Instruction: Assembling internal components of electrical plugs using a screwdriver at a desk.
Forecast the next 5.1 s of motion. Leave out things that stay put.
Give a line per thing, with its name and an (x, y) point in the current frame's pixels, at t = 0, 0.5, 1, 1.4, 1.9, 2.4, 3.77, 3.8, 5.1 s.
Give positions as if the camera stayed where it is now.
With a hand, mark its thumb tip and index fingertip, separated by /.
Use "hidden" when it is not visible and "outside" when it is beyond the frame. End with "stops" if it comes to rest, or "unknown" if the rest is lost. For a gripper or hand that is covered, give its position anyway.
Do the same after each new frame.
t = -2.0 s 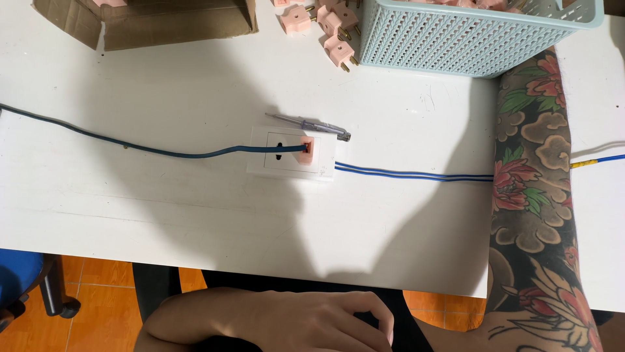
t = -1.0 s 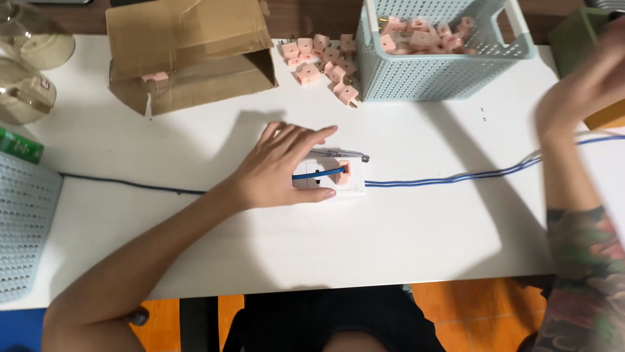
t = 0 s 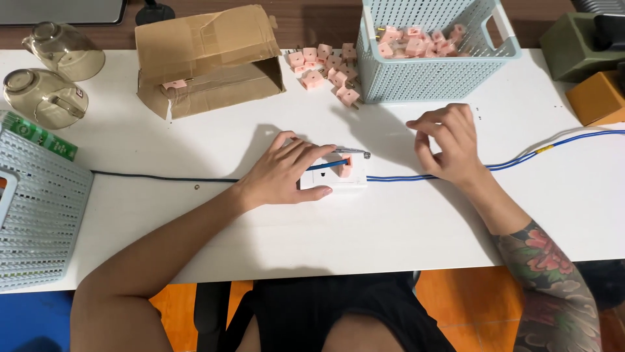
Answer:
right hand: (427, 129)/(411, 127) (393, 146)/(379, 140) (335, 173)/(338, 155) (330, 181)/(325, 146) (328, 192)/(326, 134) (328, 191)/(326, 142) (326, 191)/(326, 146) stops

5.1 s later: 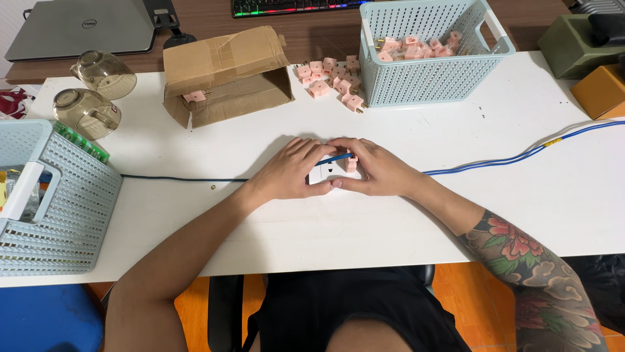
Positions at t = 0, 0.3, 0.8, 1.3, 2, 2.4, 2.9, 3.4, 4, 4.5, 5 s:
clear-handled screwdriver: hidden hidden hidden hidden hidden hidden hidden hidden hidden (354, 143) (371, 120)
pink plug with blue cord: (351, 162) (351, 162) (351, 162) (351, 162) (351, 162) (351, 162) (351, 162) (352, 152) (362, 144) (320, 145) (306, 133)
left hand: (332, 187)/(336, 153) (332, 186)/(336, 152) (332, 186)/(335, 153) (332, 186)/(335, 153) (333, 187)/(335, 154) (332, 186)/(335, 154) (333, 187)/(335, 153) (335, 181)/(334, 143) (340, 184)/(335, 150) (304, 157)/(305, 147) (282, 137)/(293, 138)
right hand: (332, 184)/(330, 144) (331, 184)/(329, 143) (331, 183)/(329, 142) (331, 184)/(329, 143) (331, 185)/(329, 143) (332, 184)/(331, 144) (331, 184)/(331, 143) (341, 160)/(341, 149) (346, 161)/(346, 139) (367, 154)/(351, 136) (376, 135)/(366, 118)

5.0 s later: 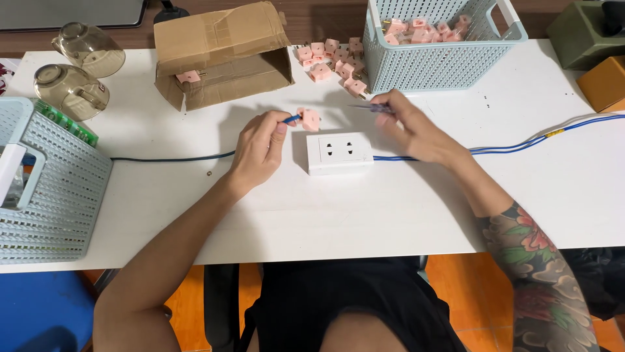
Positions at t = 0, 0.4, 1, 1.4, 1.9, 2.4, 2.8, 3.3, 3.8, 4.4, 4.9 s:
white socket box: (340, 153) (346, 139) (357, 109) stops
clear-handled screwdriver: (376, 108) (371, 157) (371, 142) (358, 151) (348, 126) (385, 110) (357, 140) (351, 144) (348, 151) stops
pink plug with blue cord: (309, 119) (304, 115) (333, 140) (336, 140) (329, 150) (332, 156) (335, 164) stops
left hand: (283, 123)/(294, 125) (274, 119)/(289, 119) (299, 140)/(317, 136) (311, 147)/(320, 137) (325, 154)/(336, 142) (328, 164)/(337, 144) (331, 172)/(338, 158) (330, 173)/(334, 161) (334, 175)/(330, 166) (335, 177)/(338, 163) (335, 176)/(329, 166)
right hand: (380, 123)/(370, 105) (360, 159)/(358, 126) (346, 142)/(337, 131) (343, 146)/(346, 137) (356, 144)/(348, 121) (382, 113)/(381, 101) (364, 143)/(355, 119) (356, 143)/(342, 123) (357, 145)/(344, 138) (352, 147)/(348, 142) (349, 151)/(346, 138)

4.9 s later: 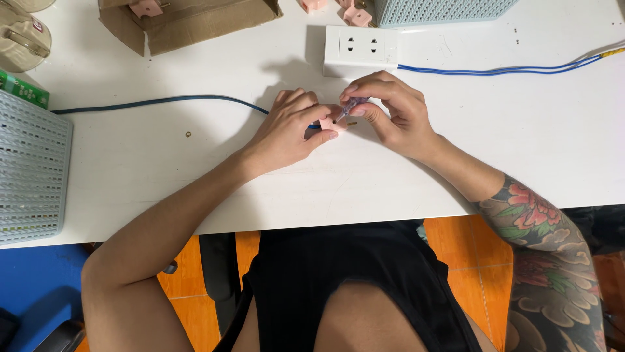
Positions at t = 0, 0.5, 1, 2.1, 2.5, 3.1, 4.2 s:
clear-handled screwdriver: (348, 107) (344, 103) (345, 104) (346, 108) (347, 107) (345, 107) (401, 75)
left hand: (335, 134)/(328, 123) (335, 135)/(328, 123) (335, 136)/(332, 122) (335, 140)/(329, 122) (333, 139)/(327, 123) (335, 139)/(326, 123) (318, 97)/(333, 83)
right hand: (352, 107)/(349, 91) (339, 103)/(336, 82) (346, 103)/(334, 85) (346, 113)/(337, 88) (348, 111)/(338, 88) (342, 115)/(336, 90) (380, 74)/(388, 38)

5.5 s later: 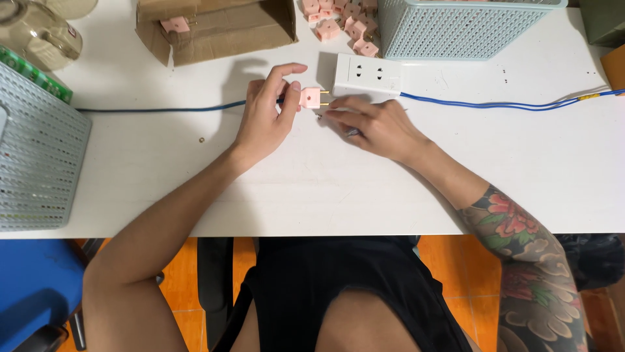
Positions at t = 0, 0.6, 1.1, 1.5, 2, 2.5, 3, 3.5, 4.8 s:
clear-handled screwdriver: (359, 128) (388, 109) (377, 139) (391, 116) (390, 98) (369, 111) (365, 113) (365, 115) (360, 120)
pink plug with blue cord: (311, 98) (322, 114) (338, 137) stops
pink plug cover: hidden hidden (339, 135) (359, 111) stops
left hand: (296, 85)/(306, 72) (311, 101)/(322, 90) (334, 144)/(336, 113) (333, 150)/(337, 109) (345, 146)/(342, 135) (344, 147)/(341, 139) (342, 148)/(339, 142) (342, 148)/(340, 144) (345, 149)/(335, 142)
right hand: (347, 125)/(332, 112) (354, 116)/(358, 81) (343, 149)/(344, 128) (361, 125)/(364, 105) (377, 108)/(368, 85) (375, 112)/(366, 82) (369, 113)/(364, 92) (368, 116)/(367, 93) (356, 123)/(350, 102)

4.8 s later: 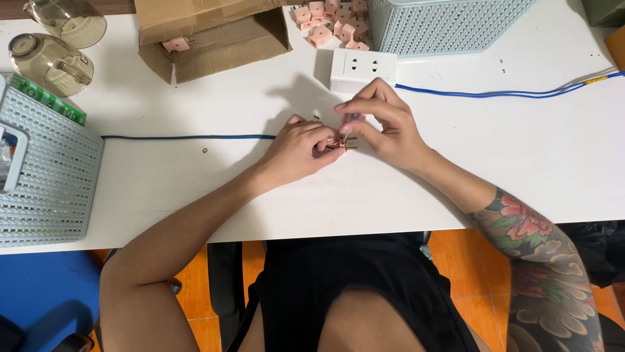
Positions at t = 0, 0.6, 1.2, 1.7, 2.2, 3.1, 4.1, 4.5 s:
clear-handled screwdriver: (350, 122) (351, 122) (350, 118) (369, 98) (361, 102) (355, 112) stops
small pink cord clamp: hidden hidden hidden (315, 117) (302, 112) stops
left hand: (342, 151)/(332, 146) (342, 152)/(333, 143) (341, 151)/(339, 135) (317, 129)/(321, 112) (301, 120)/(306, 114) (331, 147)/(335, 144) stops
right hand: (346, 125)/(339, 105) (350, 124)/(343, 102) (350, 122)/(344, 95) (374, 95)/(377, 69) (368, 100)/(371, 74) (356, 115)/(357, 90) (346, 117)/(347, 91) (352, 116)/(346, 95)

